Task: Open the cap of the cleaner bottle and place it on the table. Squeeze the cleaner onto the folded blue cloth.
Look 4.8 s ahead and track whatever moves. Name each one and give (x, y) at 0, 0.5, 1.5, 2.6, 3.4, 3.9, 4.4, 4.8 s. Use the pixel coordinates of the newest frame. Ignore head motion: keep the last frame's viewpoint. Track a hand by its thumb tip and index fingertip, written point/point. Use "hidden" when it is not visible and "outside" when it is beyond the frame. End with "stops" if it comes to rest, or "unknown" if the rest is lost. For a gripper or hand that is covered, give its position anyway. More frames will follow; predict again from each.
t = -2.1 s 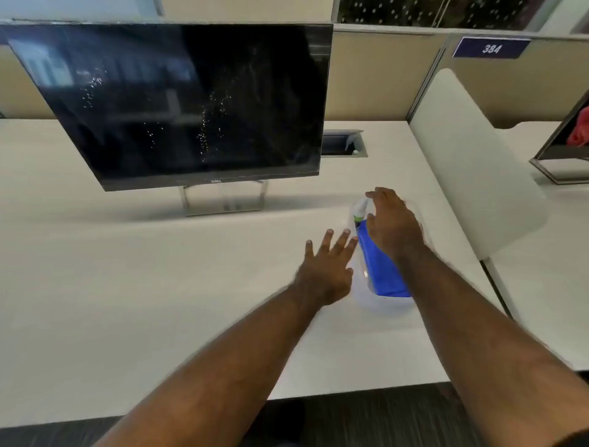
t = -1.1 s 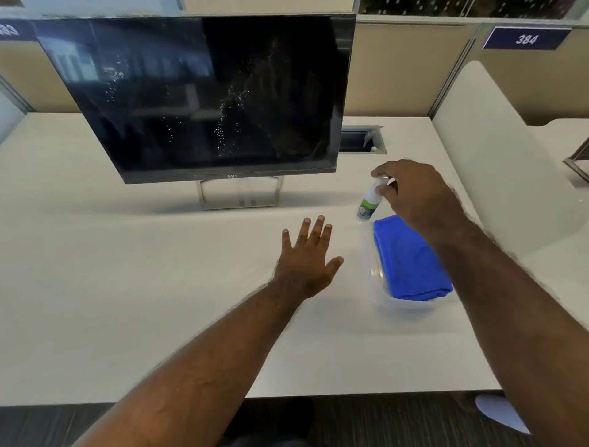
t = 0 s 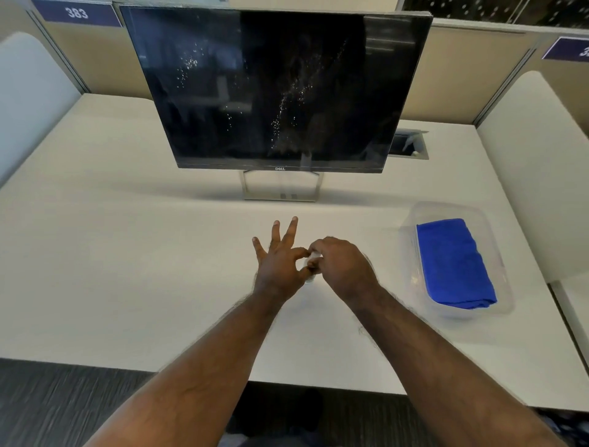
small clear bottle cap: (315, 255) (315, 253) (355, 272) hidden hidden hidden hidden (355, 279)
folded blue cloth: (455, 264) (455, 264) (455, 264) (458, 256) (455, 254) (498, 225) (304, 196) (271, 258)
left hand: (316, 264)/(310, 257) (317, 261)/(307, 245) (317, 270)/(306, 245) (430, 276)/(424, 243) (430, 276)/(424, 242) (450, 225)/(421, 200) (292, 168)/(292, 166) (245, 255)/(255, 238)
right hand: (312, 262)/(312, 259) (314, 256)/(308, 253) (359, 283)/(353, 269) (416, 272)/(442, 247) (437, 272)/(445, 248) (501, 221)/(497, 212) (314, 204)/(303, 189) (258, 285)/(262, 249)

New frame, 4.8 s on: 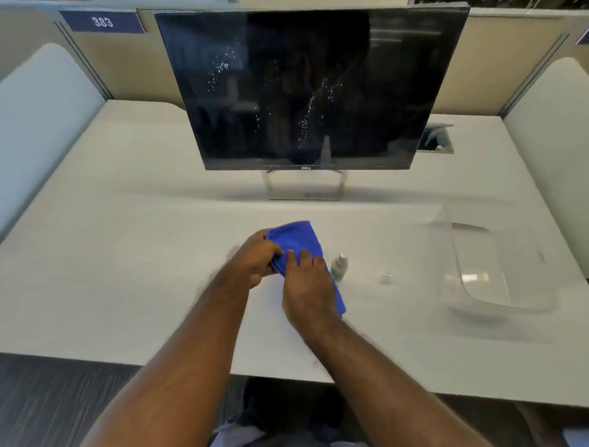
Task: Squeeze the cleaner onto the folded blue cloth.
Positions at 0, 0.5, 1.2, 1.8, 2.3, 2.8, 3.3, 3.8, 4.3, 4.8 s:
small white spray bottle with green label: (340, 267) (340, 267) (340, 267) (324, 264) (305, 269) (299, 262) (289, 258) (314, 252) (302, 252) (295, 265)
folded blue cloth: (305, 258) (303, 273) (296, 284) stops
left hand: (277, 255)/(286, 238) (275, 260)/(279, 234) (292, 277)/(279, 248) (286, 276)/(272, 246) (285, 273)/(271, 244) (283, 271)/(269, 243) (281, 272)/(269, 243) (285, 272)/(272, 243) (283, 271)/(270, 243) (277, 270)/(267, 241)
right hand: (292, 285)/(294, 249) (275, 315)/(295, 284) (336, 284)/(361, 266) (318, 274)/(325, 232) (308, 272)/(303, 248) (303, 268)/(299, 245) (292, 260)/(287, 243) (322, 257)/(312, 243) (310, 254)/(300, 239) (300, 265)/(294, 257)

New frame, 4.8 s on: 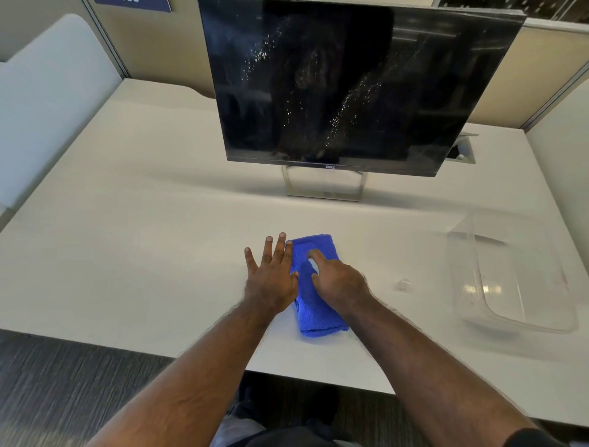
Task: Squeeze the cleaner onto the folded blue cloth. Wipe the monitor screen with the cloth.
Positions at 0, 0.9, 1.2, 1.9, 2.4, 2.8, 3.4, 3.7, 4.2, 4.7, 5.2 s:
small white spray bottle with green label: (314, 265) (336, 267) (326, 253) (370, 229) (432, 262) (432, 264) stops
folded blue cloth: (311, 287) (311, 287) (311, 287) (311, 287) (325, 287) (331, 293) (365, 298) (355, 256) (431, 99) (323, 45) (256, 67)
left hand: (295, 269)/(287, 239) (302, 270)/(293, 239) (301, 271)/(294, 241) (302, 263)/(296, 235) (298, 256)/(296, 247) (297, 263)/(299, 258) (338, 268)/(341, 256) (328, 221)/(336, 206) (226, 43)/(193, 2) (213, 8)/outside outside
right hand: (320, 266)/(314, 257) (339, 272)/(336, 260) (327, 257)/(324, 245) (358, 236)/(367, 213) (425, 261)/(432, 253) (422, 265)/(432, 253) (362, 279)/(382, 234) (350, 243)/(340, 227) (444, 107)/(476, 86) (315, 60)/(353, 31) (249, 105)/(238, 68)

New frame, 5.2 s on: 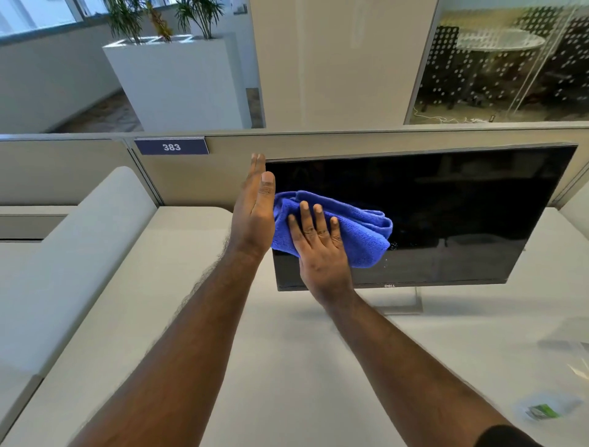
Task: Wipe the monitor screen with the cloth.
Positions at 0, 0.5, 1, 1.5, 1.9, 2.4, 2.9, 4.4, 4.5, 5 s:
folded blue cloth: (333, 229) (329, 221) (341, 213) (438, 198) (365, 224) (509, 217) (506, 213) (342, 247) (345, 251) (329, 255)
left hand: (267, 176)/(261, 156) (267, 178)/(262, 158) (282, 182)/(272, 157) (309, 184)/(292, 155) (312, 180)/(297, 153) (349, 181)/(331, 152) (365, 179)/(348, 150) (277, 193)/(263, 152) stops
right hand: (305, 243)/(295, 213) (295, 236)/(284, 206) (313, 222)/(303, 192) (412, 202)/(438, 166) (337, 236)/(330, 202) (491, 218)/(523, 188) (484, 221)/(523, 186) (322, 260)/(305, 231) (330, 263)/(309, 237) (309, 268)/(291, 241)

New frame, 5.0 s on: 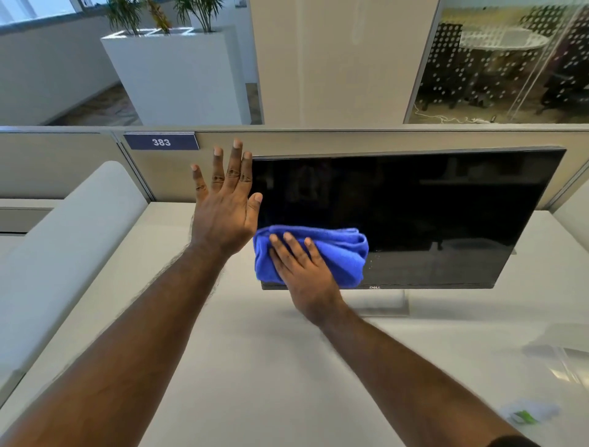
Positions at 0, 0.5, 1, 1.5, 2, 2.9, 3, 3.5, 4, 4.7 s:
folded blue cloth: (312, 256) (317, 224) (320, 247) (368, 259) (398, 234) (424, 250) (406, 259) (526, 211) (452, 288) (458, 296)
left hand: (255, 193)/(245, 152) (255, 191)/(244, 153) (256, 189)/(246, 150) (274, 184)/(265, 147) (305, 184)/(296, 148) (362, 185)/(354, 147) (363, 185)/(357, 148) (371, 185)/(364, 147) (340, 186)/(332, 147) (294, 182)/(285, 146)
right hand: (292, 268)/(274, 241) (294, 230)/(282, 200) (303, 251)/(287, 226) (356, 267)/(353, 232) (377, 244)/(398, 208) (403, 258)/(429, 225) (385, 277)/(399, 236) (510, 208)/(546, 185) (432, 294)/(460, 274) (442, 307)/(448, 272)

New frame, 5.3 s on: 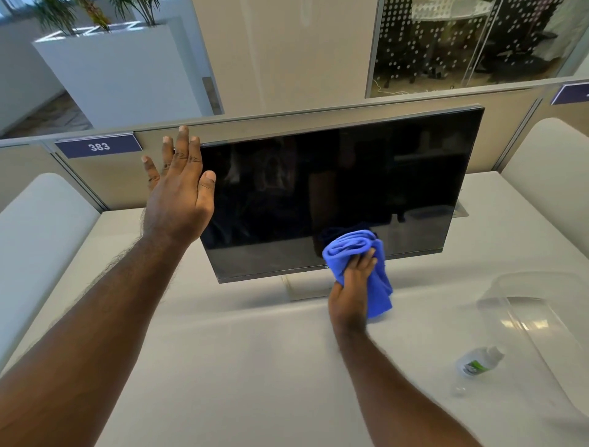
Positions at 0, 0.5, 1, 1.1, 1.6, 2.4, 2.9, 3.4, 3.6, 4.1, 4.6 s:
folded blue cloth: (360, 272) (261, 288) (344, 277) (340, 275) (254, 212) (257, 203) (258, 207) (267, 248) (285, 177) (276, 259) (289, 211)
left hand: (205, 172)/(192, 136) (193, 175)/(181, 137) (187, 174)/(177, 139) (188, 174)/(178, 139) (186, 173)/(177, 138) (187, 180)/(166, 141) (183, 175)/(170, 138) stops
right hand: (361, 270)/(369, 246) (246, 311)/(234, 289) (334, 293)/(323, 261) (331, 288)/(322, 257) (230, 221)/(220, 192) (233, 215)/(221, 186) (236, 213)/(222, 188) (253, 258)/(236, 238) (271, 180)/(259, 150) (264, 269)/(245, 249) (273, 225)/(260, 195)

